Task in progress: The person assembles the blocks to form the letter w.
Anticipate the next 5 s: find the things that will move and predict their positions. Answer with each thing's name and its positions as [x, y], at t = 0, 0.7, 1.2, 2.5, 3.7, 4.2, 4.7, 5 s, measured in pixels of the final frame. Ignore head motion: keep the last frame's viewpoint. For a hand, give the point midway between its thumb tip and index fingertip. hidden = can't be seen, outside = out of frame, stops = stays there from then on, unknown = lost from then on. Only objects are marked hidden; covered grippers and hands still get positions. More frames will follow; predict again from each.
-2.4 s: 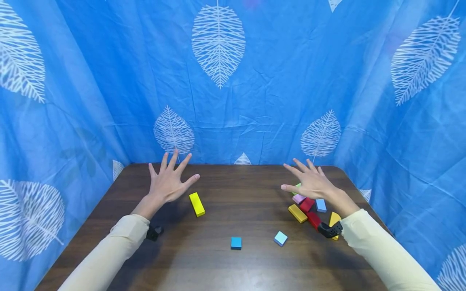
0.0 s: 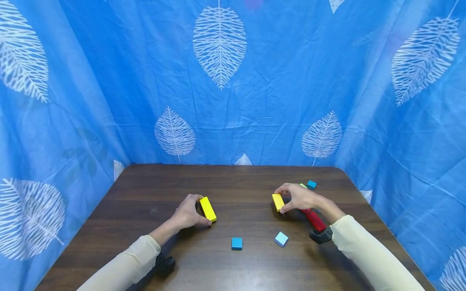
long bright yellow block: [208, 209] [216, 213] stops
shorter golden yellow block: [278, 202] [252, 194] [230, 194] [215, 193] [208, 196] stops
left hand: [208, 211] [215, 216] [216, 216] [213, 212] [213, 213] [213, 211] [214, 202] [214, 203]
right hand: [279, 204] [252, 195] [231, 196] [217, 190] [210, 194] [211, 192] [224, 189] [234, 196]

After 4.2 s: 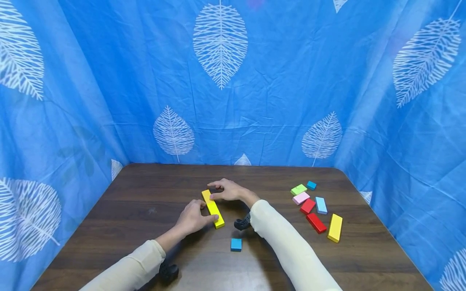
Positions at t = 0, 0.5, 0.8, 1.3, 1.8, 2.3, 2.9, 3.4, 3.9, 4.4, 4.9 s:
teal square block: [236, 244] [236, 244] [236, 244] [236, 244] [236, 244] [236, 244] [232, 233] [229, 229] stops
right hand: [210, 192] [224, 190] [234, 197] [243, 216] [237, 238] [238, 248] [234, 236] [230, 232] [230, 232] [229, 233] [237, 224]

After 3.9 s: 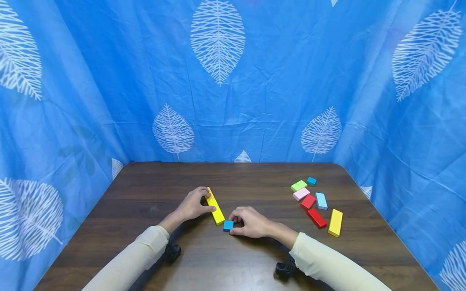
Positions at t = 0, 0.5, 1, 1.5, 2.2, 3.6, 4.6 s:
long red block: [316, 218] [316, 218] [316, 218] [316, 218] [316, 218] [311, 211] [267, 206]
right hand: [231, 229] [230, 229] [238, 221] [260, 213] [301, 211] [310, 215] [266, 208]

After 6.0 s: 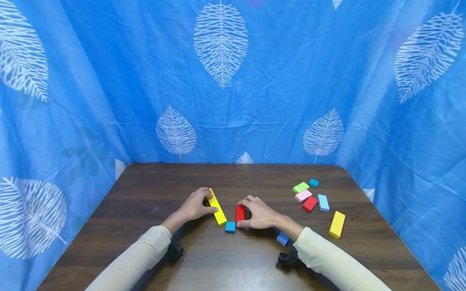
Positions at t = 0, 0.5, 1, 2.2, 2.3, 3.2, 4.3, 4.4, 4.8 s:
right hand: [238, 215] [239, 213] [238, 214] [233, 215] [233, 216] [265, 200] [306, 196] [308, 197] [311, 204]

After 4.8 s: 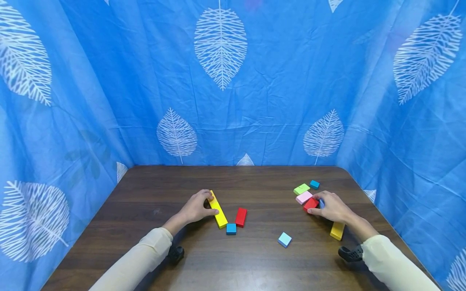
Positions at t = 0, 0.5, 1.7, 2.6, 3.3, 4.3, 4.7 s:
short red block: [311, 205] [311, 203] [271, 197] [246, 198] [245, 200] stops
right hand: [313, 205] [312, 204] [273, 197] [247, 199] stops

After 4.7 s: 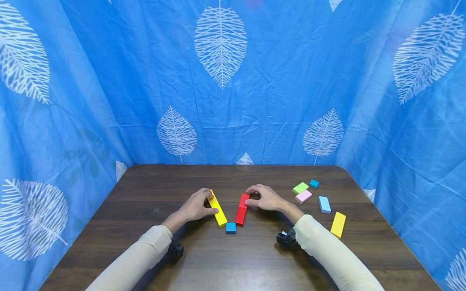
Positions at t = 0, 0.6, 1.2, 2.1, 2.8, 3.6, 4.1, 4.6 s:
light blue square block: [284, 237] [284, 237] [284, 237] [284, 239] [276, 225] [263, 196] [256, 191] [253, 192]
left hand: [217, 206] [227, 199] [248, 206] [246, 212] stops
right hand: [247, 199] [267, 190] [285, 207] [287, 240] [280, 226] [267, 198] [260, 193] [257, 193]

